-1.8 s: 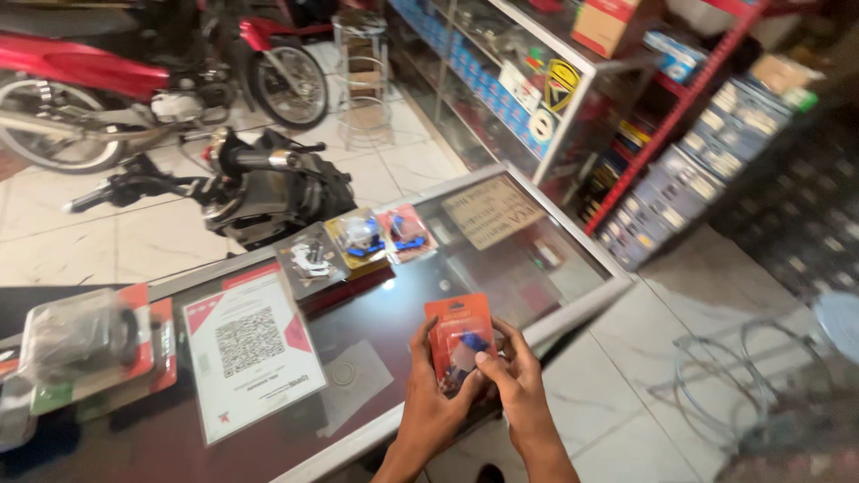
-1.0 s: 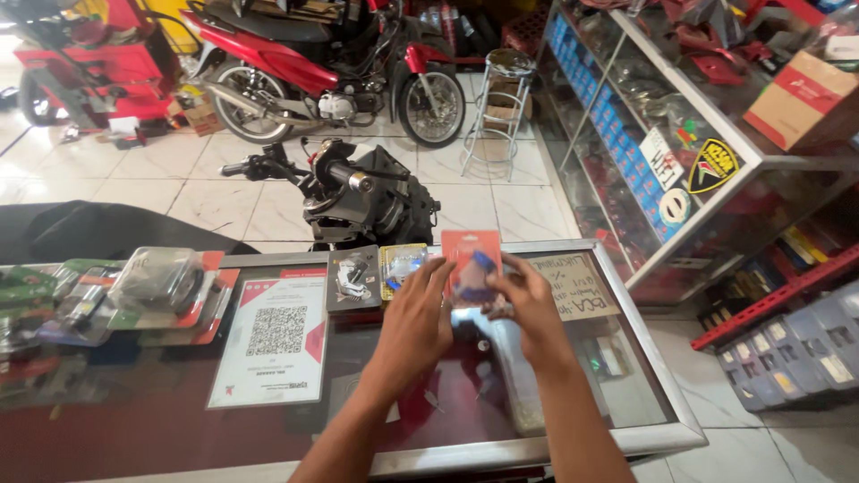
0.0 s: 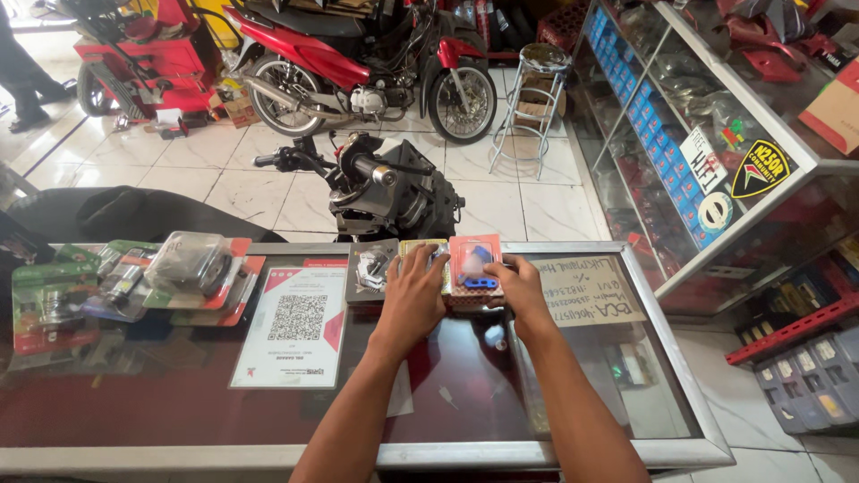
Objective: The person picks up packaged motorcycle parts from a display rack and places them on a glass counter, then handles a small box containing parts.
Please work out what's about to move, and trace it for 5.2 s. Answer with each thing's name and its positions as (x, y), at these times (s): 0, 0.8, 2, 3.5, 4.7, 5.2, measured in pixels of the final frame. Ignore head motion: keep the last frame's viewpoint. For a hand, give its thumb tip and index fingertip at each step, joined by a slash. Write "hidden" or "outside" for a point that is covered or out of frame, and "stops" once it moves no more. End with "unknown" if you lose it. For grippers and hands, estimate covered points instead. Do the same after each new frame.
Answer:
orange blister pack with blue part: (475, 266) (474, 270) (471, 288) stops
left hand: (432, 288)/(444, 255) (440, 286)/(444, 259) (505, 353)/(511, 316) unknown
right hand: (488, 266)/(494, 260) (492, 269)/(504, 260) (530, 408)/(548, 381) unknown

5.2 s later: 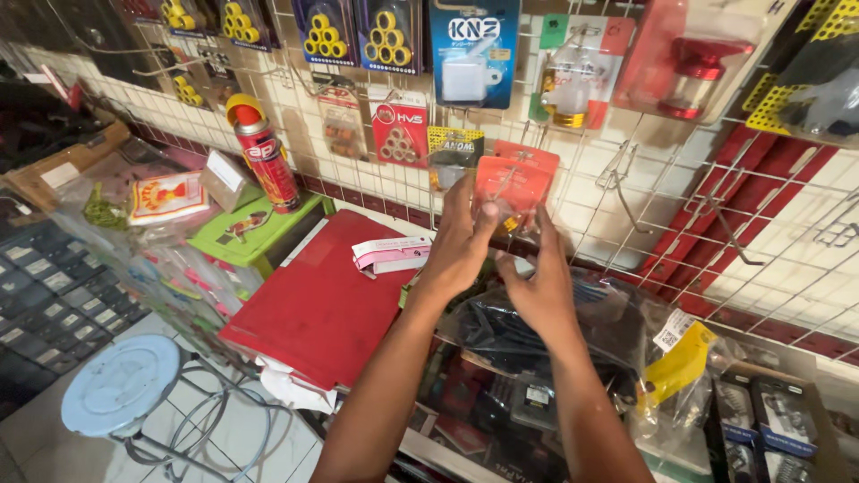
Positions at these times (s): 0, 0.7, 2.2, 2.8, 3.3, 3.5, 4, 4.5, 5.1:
orange blister pack with gold part: (511, 196) (494, 221) outside outside outside hidden hidden hidden hidden
left hand: (489, 208)/(476, 170) (495, 188)/(479, 194) outside outside outside unknown
right hand: (502, 255)/(542, 202) (478, 278)/(511, 222) outside outside outside outside unknown

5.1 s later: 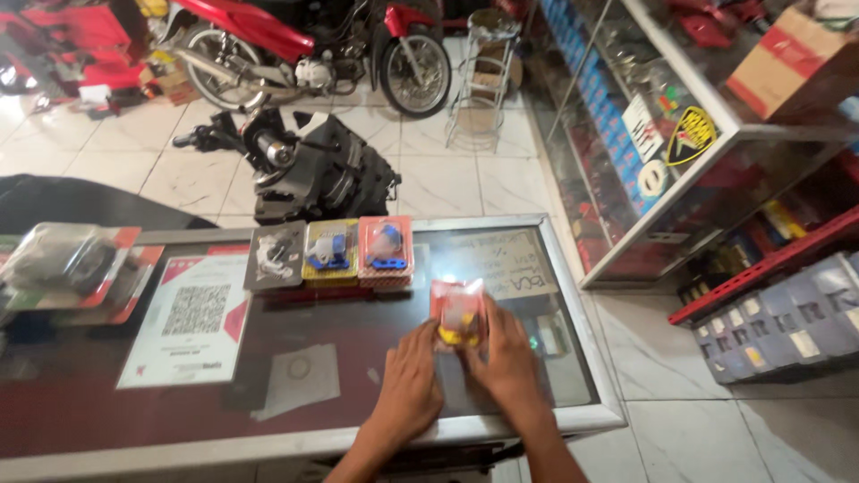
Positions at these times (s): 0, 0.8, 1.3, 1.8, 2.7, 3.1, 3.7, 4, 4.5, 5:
orange blister pack with gold part: (458, 314) (439, 254) (437, 246) (437, 248) (424, 272) (424, 272) hidden hidden hidden hidden
left hand: (425, 371)/(432, 322) (446, 331)/(429, 282) (447, 325)/(426, 281) (447, 321)/(432, 283) (471, 413)/(482, 367) outside outside outside unknown
right hand: (460, 346)/(483, 294) (449, 280)/(451, 230) (443, 274)/(447, 223) (441, 278)/(455, 221) (471, 446)/(486, 398) outside outside outside unknown

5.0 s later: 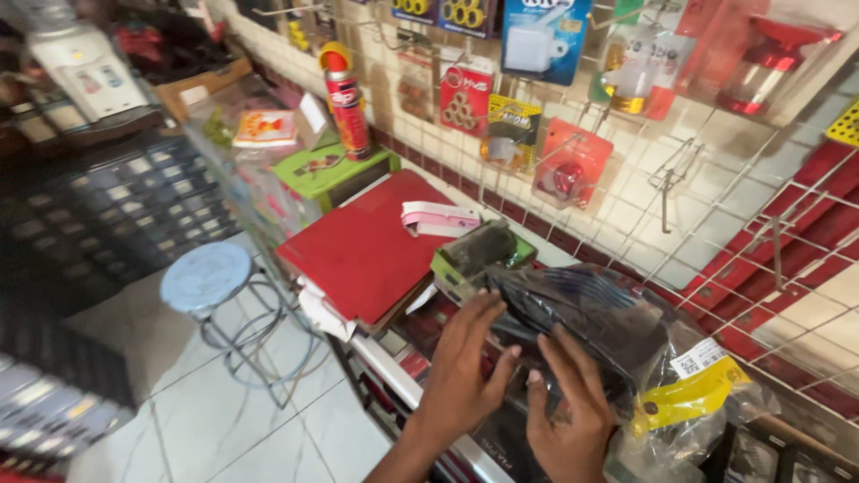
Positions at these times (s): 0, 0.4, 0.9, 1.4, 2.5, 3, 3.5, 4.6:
orange blister pack with red part: (570, 164) (570, 164) (572, 169) (561, 189) (533, 221) (516, 243) (444, 305) outside
left hand: (516, 351)/(501, 303) (508, 201)/(521, 171) (546, 190)/(554, 145) (561, 196)/(549, 146) (544, 200)/(549, 175) (515, 230)/(509, 181) (451, 318)/(438, 289) outside
right hand: (538, 371)/(545, 334) (553, 264)/(594, 219) (541, 226)/(609, 183) (550, 232)/(589, 197) (519, 267)/(558, 223) (514, 289)/(547, 247) (455, 331)/(478, 291) outside

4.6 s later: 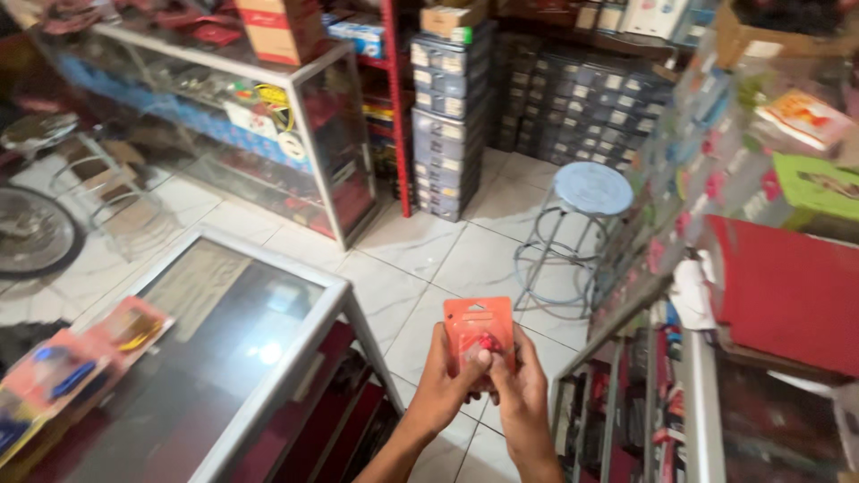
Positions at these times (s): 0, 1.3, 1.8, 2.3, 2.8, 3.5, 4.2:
orange blister pack with red part: (479, 341) (158, 415) (150, 320) (115, 302) (119, 301) (115, 302) (116, 311)
left hand: (484, 352)/(471, 336) (144, 444)/(104, 425) (150, 372)/(108, 353) (70, 339)/(23, 321) (83, 347)/(36, 328) (89, 349)/(44, 332) (172, 349)/(130, 317)
right hand: (495, 354)/(501, 322) (170, 425)/(179, 389) (160, 316)/(164, 301) (112, 285)/(120, 283) (114, 286)/(131, 282) (113, 280)/(144, 258) (185, 358)/(174, 316)

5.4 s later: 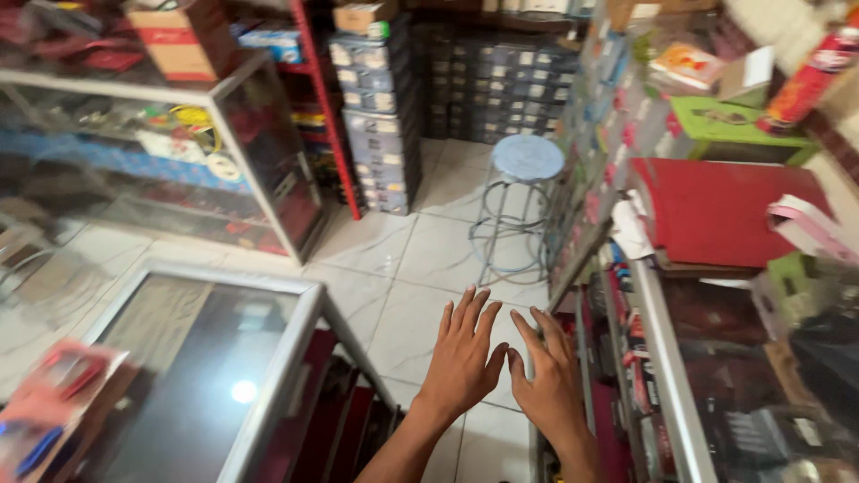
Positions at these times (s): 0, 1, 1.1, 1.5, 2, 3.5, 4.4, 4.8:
left hand: (502, 346)/(496, 303) (754, 379)/(782, 332) (772, 380)/(800, 331) (834, 325)/(849, 278) outside outside outside outside
right hand: (513, 352)/(513, 311) (763, 390)/(792, 348) (774, 396)/(803, 349) (822, 346)/outside outside outside outside outside

